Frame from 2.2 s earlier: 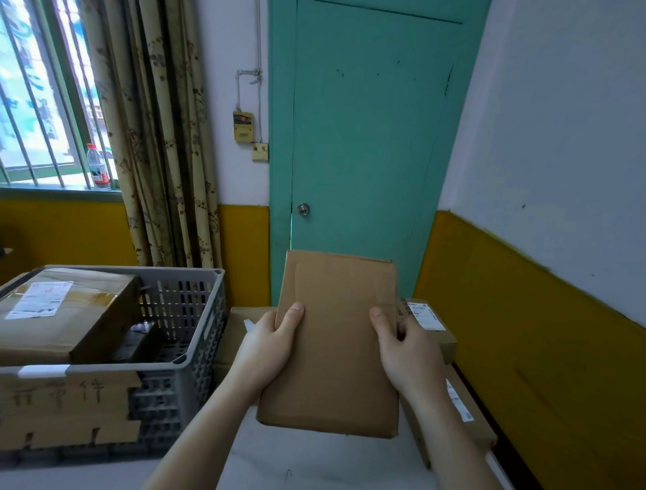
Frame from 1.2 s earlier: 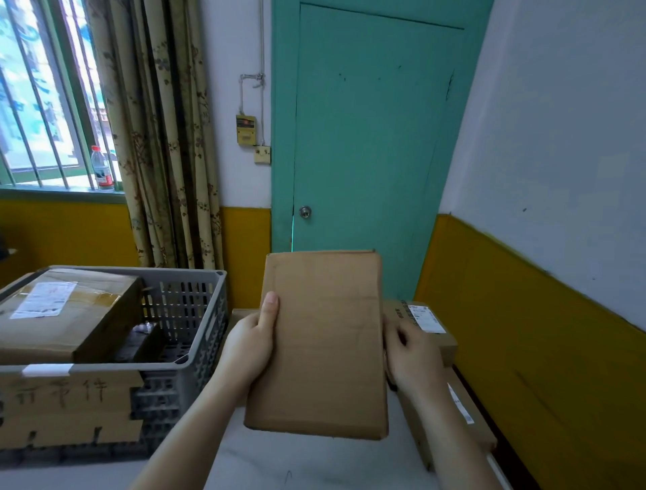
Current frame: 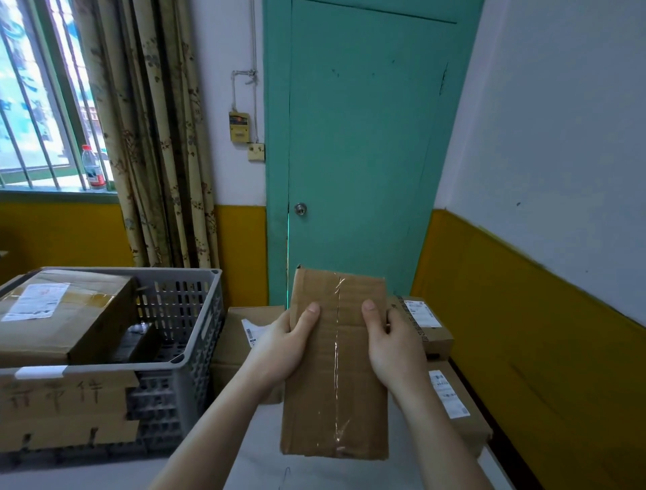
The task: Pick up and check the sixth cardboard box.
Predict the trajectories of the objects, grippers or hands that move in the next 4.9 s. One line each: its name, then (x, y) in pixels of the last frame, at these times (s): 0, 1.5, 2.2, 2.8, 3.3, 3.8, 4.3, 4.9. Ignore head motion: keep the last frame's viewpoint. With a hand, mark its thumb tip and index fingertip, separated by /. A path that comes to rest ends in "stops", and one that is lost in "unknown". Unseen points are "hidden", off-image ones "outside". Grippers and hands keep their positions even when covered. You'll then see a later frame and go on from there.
cardboard box with rectangular white and blue label: (336, 364) (317, 307) (329, 309) (378, 318) (435, 346) (445, 364) (454, 370) (445, 386)
left hand: (315, 296)/(315, 309) (281, 297)/(287, 280) (298, 291)/(289, 280) (356, 303)/(335, 293) (417, 330)/(414, 324) (446, 353)/(434, 346) (461, 355)/(435, 345) (439, 368)/(425, 364)
right hand: (367, 296)/(367, 322) (351, 311)/(349, 283) (364, 318)/(379, 305) (430, 323)/(445, 300) (495, 341)/(497, 323) (500, 353)/(498, 339) (509, 352)/(509, 346) (494, 369)/(491, 364)

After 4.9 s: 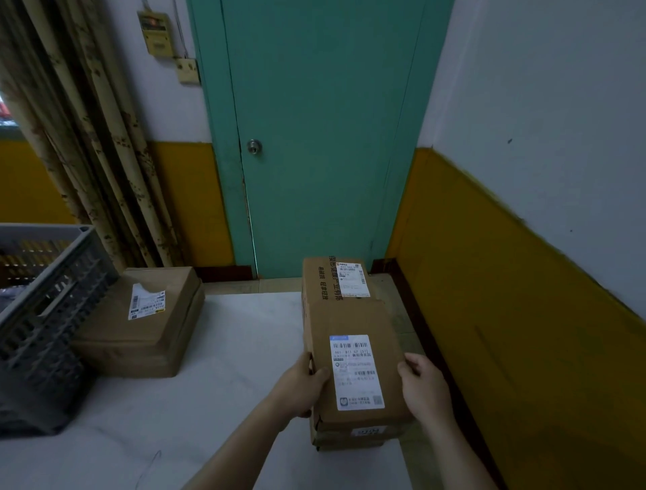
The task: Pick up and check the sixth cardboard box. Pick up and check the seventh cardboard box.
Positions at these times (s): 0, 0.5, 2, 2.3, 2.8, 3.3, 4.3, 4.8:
creased cardboard box with torn label: (141, 320) (141, 320) (160, 321) (171, 311) (182, 301) (188, 296) (109, 341) (92, 352)
left hand: (327, 361)/(321, 351) (300, 336)/(285, 331) (113, 322)/(103, 324) (124, 312)/(116, 318) (128, 297)/(115, 302) (123, 291)/(129, 295) outside/(8, 310) outside
right hand: (402, 362)/(403, 353) (388, 317)/(396, 311) (156, 325)/(177, 324) (168, 321)/(187, 312) (192, 296)/(201, 296) (212, 304)/(207, 299) (80, 331)/(113, 339) (31, 333)/(78, 348)

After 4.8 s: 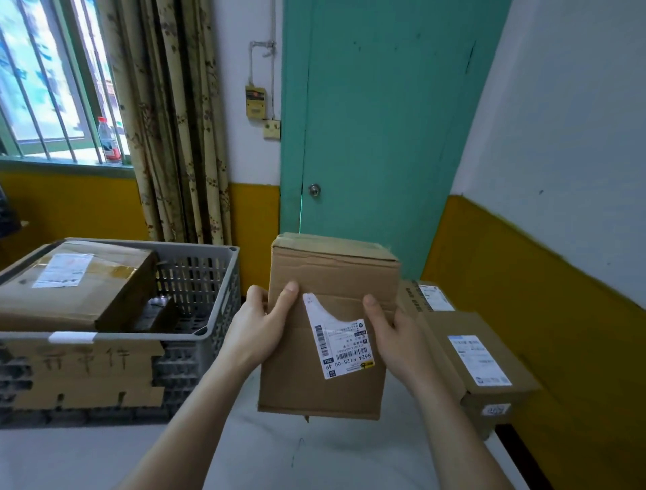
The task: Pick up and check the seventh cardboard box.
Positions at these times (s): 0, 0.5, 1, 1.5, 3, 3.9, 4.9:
creased cardboard box with torn label: (328, 325) (326, 331) (322, 322) (327, 314) (333, 319) (335, 306) (329, 330)
left hand: (296, 282)/(279, 302) (263, 257)/(276, 277) (269, 289)/(269, 294) (289, 281)/(276, 297) (293, 296)/(282, 296) (296, 291)/(281, 297) (299, 277)/(278, 280)
right hand: (368, 293)/(358, 312) (392, 278)/(376, 288) (380, 298)/(371, 327) (375, 297)/(365, 298) (390, 305)/(385, 318) (380, 304)/(378, 312) (376, 294)/(375, 315)

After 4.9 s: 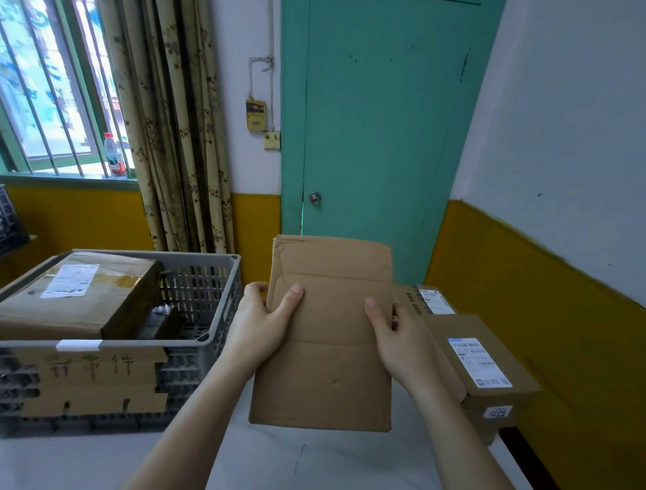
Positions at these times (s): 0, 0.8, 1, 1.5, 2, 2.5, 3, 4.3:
creased cardboard box with torn label: (326, 332) (318, 337) (322, 338) (323, 321) (324, 317) (324, 331) (321, 325) (333, 295)
left hand: (296, 280)/(276, 285) (268, 261)/(272, 290) (278, 279)/(276, 284) (297, 291)/(279, 287) (304, 289)/(275, 281) (300, 290)/(281, 292) (277, 295)/(270, 289) (285, 298)/(278, 284)
right hand: (371, 297)/(371, 317) (386, 279)/(374, 301) (376, 283)/(363, 303) (364, 296)/(368, 312) (358, 291)/(361, 308) (368, 290)/(368, 310) (370, 303)/(371, 320) (374, 295)/(390, 288)

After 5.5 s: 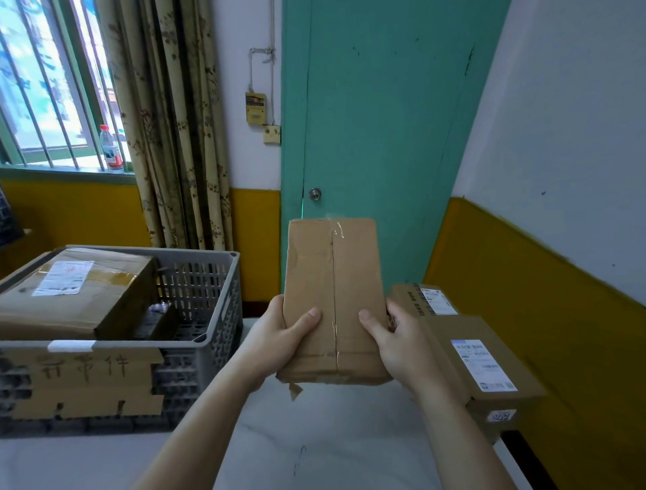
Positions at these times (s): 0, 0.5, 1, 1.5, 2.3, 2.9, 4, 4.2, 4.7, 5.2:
creased cardboard box with torn label: (334, 301) (335, 325) (333, 347) (334, 357) (329, 338) (336, 339) (326, 329) (330, 326) (337, 332) (341, 323)
left hand: (319, 306)/(299, 293) (314, 301)/(295, 308) (315, 295)/(304, 300) (316, 291)/(306, 306) (288, 288)/(273, 272) (308, 288)/(269, 277) (290, 290)/(265, 282) (304, 295)/(273, 287) (333, 310)/(295, 292) (334, 322)/(309, 280)
right hand: (360, 309)/(361, 295) (363, 309)/(361, 314) (361, 302)/(365, 309) (376, 285)/(374, 320) (372, 299)/(379, 301) (384, 309)/(401, 302) (372, 299)/(373, 308) (376, 299)/(385, 298) (375, 318)/(383, 297) (365, 321)/(378, 295)

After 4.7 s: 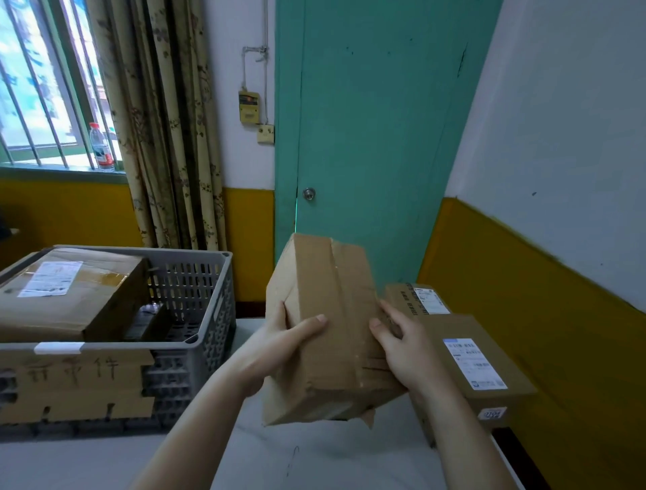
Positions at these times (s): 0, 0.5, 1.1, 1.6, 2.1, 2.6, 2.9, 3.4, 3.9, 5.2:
creased cardboard box with torn label: (329, 331) (334, 322) (326, 338) (331, 358) (324, 367) (319, 347) (321, 348) (342, 343) (355, 321) (359, 326)
left hand: (325, 310)/(287, 292) (326, 322)/(301, 280) (305, 281)/(290, 293) (309, 277)/(296, 300) (310, 290)/(296, 308) (277, 276)/(284, 295) (274, 281)/(276, 292) (302, 282)/(287, 284) (316, 272)/(309, 276) (333, 303)/(327, 308)
right hand: (367, 317)/(375, 296) (357, 320)/(370, 294) (365, 293)/(358, 317) (365, 286)/(358, 329) (378, 285)/(369, 338) (359, 298)/(362, 293) (360, 304)/(375, 296) (376, 314)/(396, 309) (389, 294)/(395, 290) (373, 287)/(375, 304)

